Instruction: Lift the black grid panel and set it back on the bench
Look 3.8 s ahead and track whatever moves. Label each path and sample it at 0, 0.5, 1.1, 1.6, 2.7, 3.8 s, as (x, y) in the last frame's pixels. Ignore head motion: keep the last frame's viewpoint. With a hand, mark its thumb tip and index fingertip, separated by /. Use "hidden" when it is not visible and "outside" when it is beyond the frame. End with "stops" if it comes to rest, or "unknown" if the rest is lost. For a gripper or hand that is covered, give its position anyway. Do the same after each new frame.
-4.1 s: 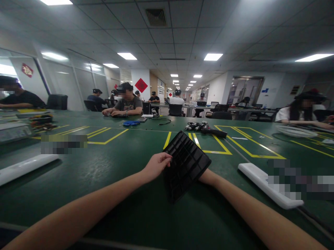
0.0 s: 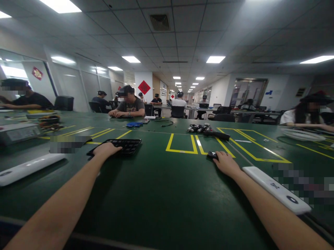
black plastic grid panel: hidden (165, 145) (184, 160) (189, 167) stops
small glossy black device: (214, 156) (195, 157) hidden hidden hidden hidden
right hand: (214, 158)/(215, 154) (197, 161)/(193, 153) (186, 169)/(182, 164) (186, 172)/(179, 162) stops

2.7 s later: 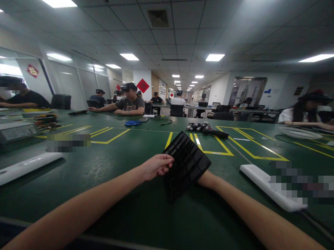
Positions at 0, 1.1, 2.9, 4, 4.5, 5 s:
black plastic grid panel: (185, 165) (185, 165) (125, 146) (125, 148) (127, 147) (134, 148)
small glossy black device: hidden hidden (217, 154) (215, 153) (217, 154) (210, 155)
left hand: (174, 163)/(172, 162) (174, 160)/(170, 167) (131, 146)/(122, 148) (152, 154)/(151, 155) (124, 139)/(122, 142) (134, 148)/(127, 150)
right hand: (182, 168)/(173, 160) (183, 170)/(175, 160) (218, 156)/(219, 153) (213, 151)/(214, 145) (216, 156)/(218, 152) (209, 158)/(209, 150)

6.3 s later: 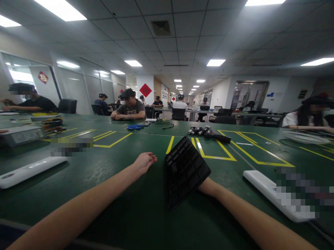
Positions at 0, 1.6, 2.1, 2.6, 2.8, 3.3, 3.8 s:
black plastic grid panel: (185, 171) (184, 170) (184, 170) (183, 170) (184, 170) (183, 167) (124, 150)
left hand: (155, 157)/(155, 153) (174, 166)/(170, 167) (172, 169)/(171, 168) (169, 169)/(170, 167) (169, 166)/(168, 164) (173, 168)/(169, 164) (129, 149)/(122, 152)

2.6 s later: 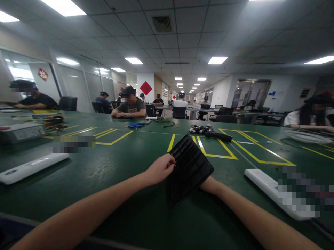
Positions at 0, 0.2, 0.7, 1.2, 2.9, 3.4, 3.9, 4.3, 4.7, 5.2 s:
black plastic grid panel: (188, 168) (189, 168) (188, 164) (126, 147) (129, 147) (148, 143) (195, 167) (193, 166) stops
small glossy black device: hidden hidden hidden (222, 157) (221, 157) (213, 155) hidden hidden hidden hidden
left hand: (174, 166)/(174, 165) (173, 164)/(173, 162) (177, 165)/(173, 161) (132, 146)/(125, 149) (126, 140)/(123, 143) (150, 146)/(145, 150) (186, 168)/(182, 162) (170, 159)/(170, 154) (177, 156)/(176, 161) (181, 160)/(178, 163)
right hand: (185, 168)/(180, 162) (185, 167)/(178, 160) (188, 172)/(184, 162) (223, 160)/(225, 156) (221, 159)/(222, 157) (213, 159)/(212, 150) (192, 170)/(184, 160) (191, 171)/(184, 160) (191, 172)/(182, 163) (190, 170)/(181, 162)

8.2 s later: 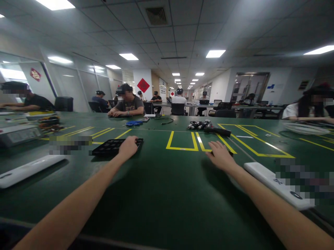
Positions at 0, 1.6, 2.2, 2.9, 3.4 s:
black plastic grid panel: hidden (121, 148) (142, 146) (184, 161) (188, 165)
small glossy black device: hidden (216, 153) (202, 155) hidden hidden
right hand: (207, 153)/(206, 145) (216, 156)/(216, 151) (202, 158)/(199, 150) (186, 168)/(181, 157) (184, 170)/(176, 160)

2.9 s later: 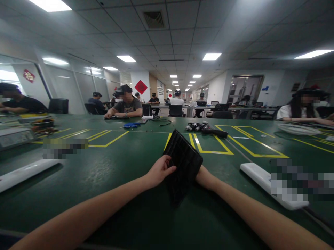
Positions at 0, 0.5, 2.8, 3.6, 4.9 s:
left hand: (176, 168)/(172, 161) (177, 169)/(175, 161) (173, 162)/(170, 164) (170, 168)/(174, 169) (169, 162)/(167, 161)
right hand: (183, 171)/(178, 160) (181, 173)/(173, 163) stops

